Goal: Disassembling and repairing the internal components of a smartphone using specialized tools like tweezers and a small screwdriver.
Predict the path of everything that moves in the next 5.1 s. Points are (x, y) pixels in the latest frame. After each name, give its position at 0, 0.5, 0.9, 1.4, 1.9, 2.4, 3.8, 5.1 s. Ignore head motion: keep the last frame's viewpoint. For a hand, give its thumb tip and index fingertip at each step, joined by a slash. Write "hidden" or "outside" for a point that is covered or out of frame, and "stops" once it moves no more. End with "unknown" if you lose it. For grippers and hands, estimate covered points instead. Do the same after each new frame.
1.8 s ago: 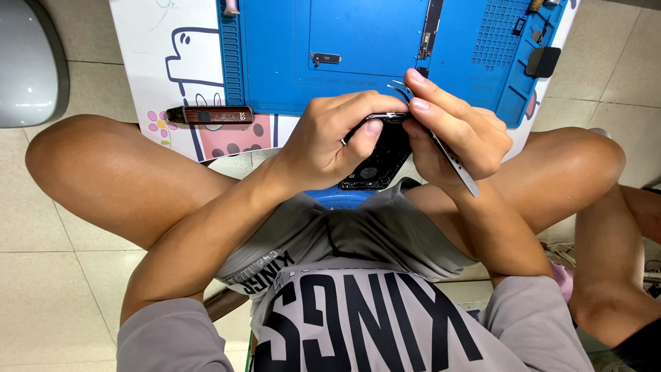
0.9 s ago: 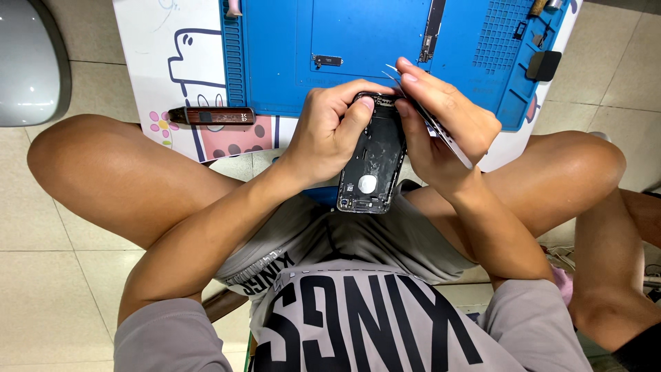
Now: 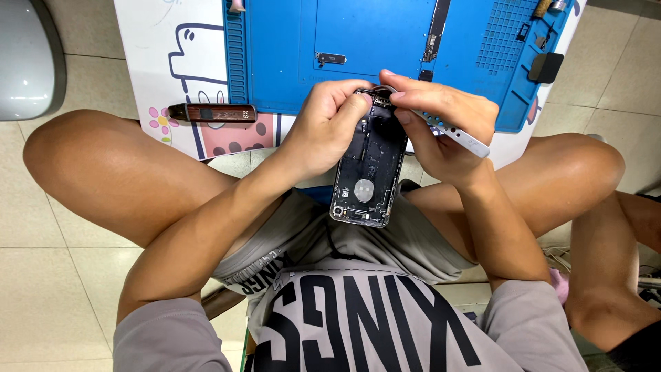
curved metal tweezers: (434, 122) (467, 105) (461, 111) (430, 129) (419, 132) (415, 133) (412, 139) (420, 137)
left hand: (368, 94)/(355, 118) (365, 89)/(395, 94) (367, 89)/(395, 96) (362, 94)/(390, 98) (362, 95)/(393, 97) (362, 96)/(392, 99) (355, 99)/(382, 104) (356, 102)/(386, 111)
right hand: (401, 100)/(394, 99) (433, 94)/(440, 62) (424, 98)/(419, 90) (395, 106)/(398, 103) (388, 113)/(385, 113) stops

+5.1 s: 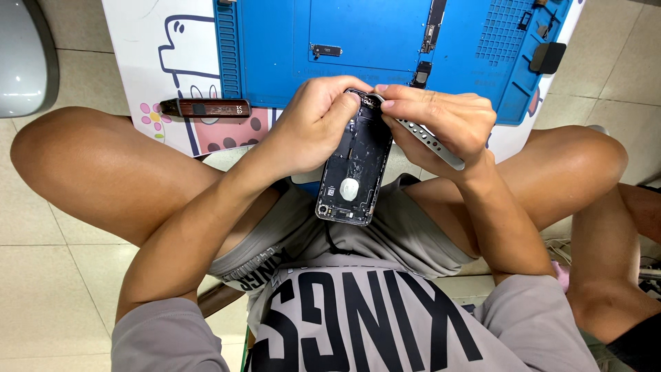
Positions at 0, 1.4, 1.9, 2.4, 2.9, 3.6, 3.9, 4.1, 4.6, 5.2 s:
black smartphone housing: (357, 156) (355, 154) (355, 154) (354, 156) (356, 153) (356, 154) (355, 152) (356, 151) (355, 150) (373, 142)
curved metal tweezers: (418, 131) (418, 132) (416, 134) (415, 135) (416, 134) (421, 135) (419, 132) (418, 131) (415, 130) (419, 111)
left hand: (353, 95)/(384, 104) (349, 95)/(379, 104) (348, 96)/(378, 105) (348, 98)/(378, 105) (353, 88)/(382, 89) (357, 87)/(387, 95) (356, 86)/(383, 93) (358, 85)/(380, 91) (356, 84)/(374, 93) (361, 64)/(378, 98)
right hand: (389, 109)/(379, 110) (392, 111)/(383, 114) (394, 112)/(384, 115) (395, 115)/(383, 117) (389, 105)/(388, 109) (390, 104)/(391, 109) (388, 103)/(389, 108) (387, 101)/(389, 105) (385, 100)/(383, 103) (389, 96)/(388, 90)

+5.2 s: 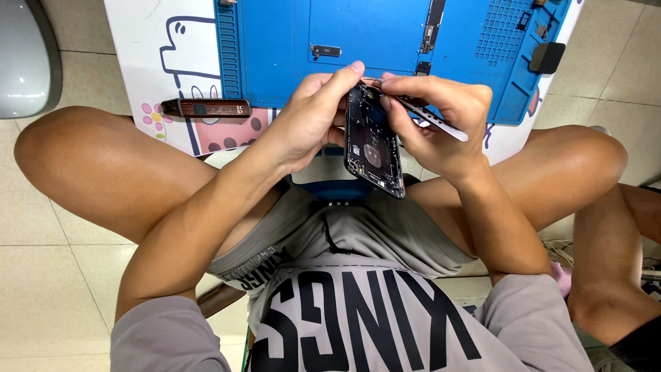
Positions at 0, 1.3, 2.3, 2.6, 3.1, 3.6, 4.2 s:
black smartphone housing: (373, 142) (364, 154) stops
curved metal tweezers: (418, 111) (420, 124) (412, 128) (412, 129) (411, 129) stops
left hand: (361, 64)/(378, 98) (361, 89)/(390, 92) (358, 84)/(383, 89) stops
right hand: (388, 96)/(387, 90) (387, 102)/(383, 110) (388, 108)/(381, 110) stops

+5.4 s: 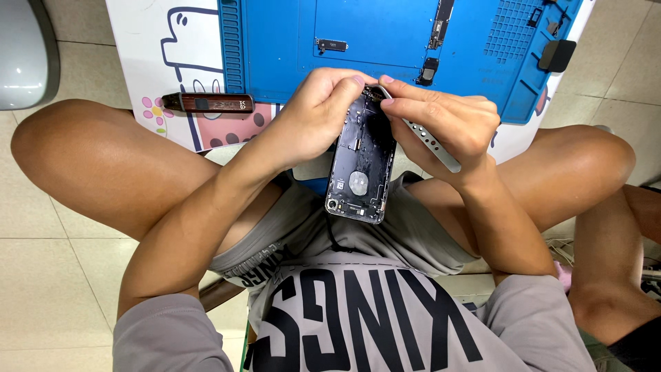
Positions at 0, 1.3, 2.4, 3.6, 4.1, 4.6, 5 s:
left hand: (359, 76)/(384, 88) (359, 81)/(357, 115) (355, 82)/(361, 115) (355, 76)/(376, 93) (357, 76)/(378, 88) (359, 76)/(382, 89) (357, 73)/(384, 86)

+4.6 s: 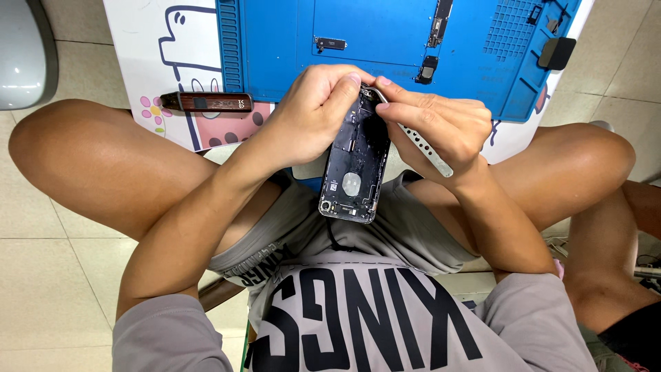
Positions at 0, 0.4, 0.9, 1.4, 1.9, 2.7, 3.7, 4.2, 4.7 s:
black smartphone housing: (357, 154) (358, 152) (371, 133) (374, 133) (374, 134) (374, 134) (374, 142) (372, 143) (376, 140)
curved metal tweezers: (411, 133) (416, 131) (500, 91) (471, 118) (450, 128) (443, 132) (492, 121) (470, 101) (466, 100)
left hand: (357, 75)/(380, 87) (355, 72)/(382, 84) (367, 60)/(397, 55) (380, 75)/(400, 61) (384, 81)/(402, 67) (385, 84)/(402, 70) (386, 94)/(406, 77) (388, 103)/(406, 85) (386, 87)/(406, 85)
right hand: (387, 101)/(380, 109) (386, 102)/(383, 108) (537, 81)/(478, 62) (449, 95)/(460, 78) (419, 110)/(429, 107) (416, 111)/(421, 113) (483, 82)/(443, 80) (408, 83)/(414, 87) (413, 78)/(421, 89)

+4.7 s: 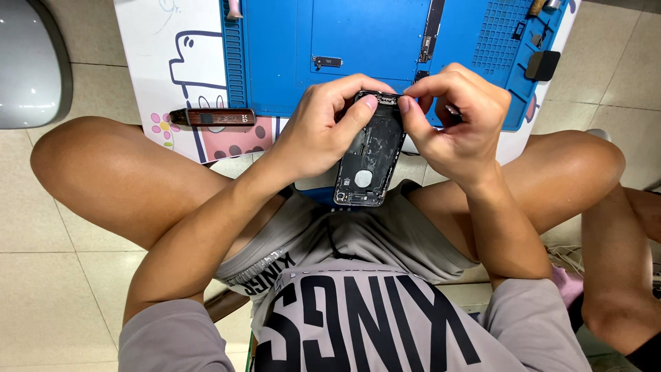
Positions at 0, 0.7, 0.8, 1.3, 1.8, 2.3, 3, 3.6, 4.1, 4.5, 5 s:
curved metal tweezers: (452, 111) (450, 111) (450, 112) (451, 123) (451, 129) (450, 130) (448, 130) (447, 132) stops
left hand: (377, 100)/(396, 98) (369, 99)/(390, 102) (368, 98)/(390, 101) (376, 96)/(391, 109) (381, 91)/(394, 112) (377, 95)/(398, 108) (379, 99)/(400, 107) (377, 100)/(399, 108) (374, 102)/(395, 107) stops
right hand: (402, 92)/(410, 102) (398, 96)/(397, 96) (398, 95)/(397, 95) (406, 98)/(403, 98) (403, 104)/(402, 104) (401, 102)/(402, 105) (401, 102)/(400, 105) (400, 104)/(399, 107) stops

